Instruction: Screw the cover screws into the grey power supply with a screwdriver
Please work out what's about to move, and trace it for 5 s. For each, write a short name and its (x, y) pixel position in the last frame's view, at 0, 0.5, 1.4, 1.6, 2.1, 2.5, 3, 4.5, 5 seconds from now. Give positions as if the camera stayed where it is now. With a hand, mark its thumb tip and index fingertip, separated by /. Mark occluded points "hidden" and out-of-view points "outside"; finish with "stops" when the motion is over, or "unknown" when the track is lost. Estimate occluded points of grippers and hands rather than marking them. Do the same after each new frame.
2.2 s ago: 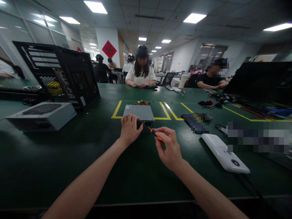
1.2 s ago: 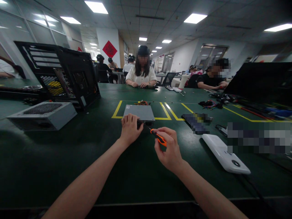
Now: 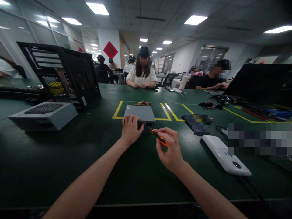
right hand: (158, 141)/(157, 132) (157, 141)/(157, 132) (158, 141)/(159, 130) (158, 141)/(158, 131) (159, 139)/(160, 129) (159, 139)/(158, 130) (157, 141)/(154, 133) (157, 141)/(158, 130) (162, 139)/(165, 130)

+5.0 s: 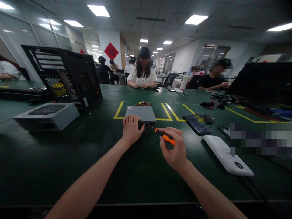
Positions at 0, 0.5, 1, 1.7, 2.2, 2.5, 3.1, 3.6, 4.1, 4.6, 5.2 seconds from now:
orange and black screwdriver: (160, 133) (160, 133) (155, 135) (153, 138) (153, 141) (152, 142) (154, 142) (164, 138) (160, 142) (159, 138) (158, 128)
left hand: (143, 125)/(140, 120) (142, 125)/(140, 120) (142, 125)/(140, 120) (142, 125)/(140, 120) (142, 125)/(140, 120) (143, 125)/(140, 120) (143, 125)/(140, 120) (137, 126)/(139, 124) (141, 144)/(144, 142) (141, 144)/(143, 144) (134, 136)/(135, 134)
right hand: (163, 139)/(165, 130) (162, 139)/(163, 130) (156, 142)/(154, 138) (154, 147)/(152, 139) (153, 149)/(149, 142) (154, 151)/(148, 146) (154, 151)/(149, 146) (163, 146)/(162, 139) (161, 137)/(162, 134) (162, 132)/(162, 132) (170, 116)/(168, 120)

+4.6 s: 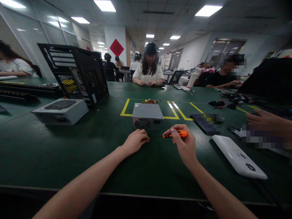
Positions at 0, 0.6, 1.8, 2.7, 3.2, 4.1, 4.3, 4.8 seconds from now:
orange and black screwdriver: (169, 135) (170, 126) (165, 136) (143, 133) (143, 137) (147, 137) stops
small metal screw: hidden (144, 130) (143, 130) (130, 119) (129, 118) (140, 140) (140, 140) (138, 129)
left hand: (149, 141)/(150, 141) (143, 132)/(144, 131) (142, 131)/(143, 126) (128, 116)/(129, 118) (129, 118)/(131, 115) (146, 143)/(142, 142) (145, 146)/(141, 143) (145, 143)/(141, 142)
right hand: (172, 130)/(172, 130) (183, 114)/(180, 118) (174, 132)/(172, 134) (144, 134)/(146, 132) (143, 135)/(143, 137) (139, 144)/(144, 144) (139, 145)/(143, 144) (139, 143)/(140, 140)

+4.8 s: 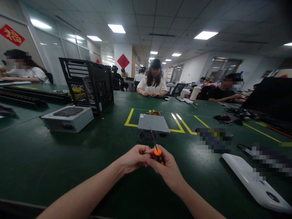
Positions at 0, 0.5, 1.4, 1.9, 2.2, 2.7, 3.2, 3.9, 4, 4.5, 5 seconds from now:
orange and black screwdriver: (158, 152) (155, 151) (148, 155) (148, 155) (149, 155) (160, 157) (179, 165) (177, 160) (176, 159) (183, 153) (184, 148)
small metal screw: (146, 143) (144, 133) (137, 130) (139, 130) (138, 130) (151, 129) (170, 140) (169, 138) stops
left hand: (154, 159)/(149, 158) (142, 135)/(144, 133) (137, 131)/(139, 129) (137, 131)/(140, 128) (138, 131)/(141, 131) (140, 132)/(144, 128) (149, 142)/(153, 132) (147, 143)/(152, 130) (149, 142)/(153, 130) (161, 140)/(164, 129) (159, 140)/(164, 129)
right hand: (148, 159)/(148, 155) (157, 150)/(152, 150) (148, 154)/(146, 156) unknown

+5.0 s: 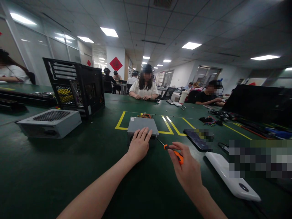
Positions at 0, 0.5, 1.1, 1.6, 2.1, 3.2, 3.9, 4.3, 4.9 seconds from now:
right hand: (170, 152)/(172, 144) (171, 154)/(171, 147) (167, 160)/(166, 153) (168, 160)/(170, 153) stops

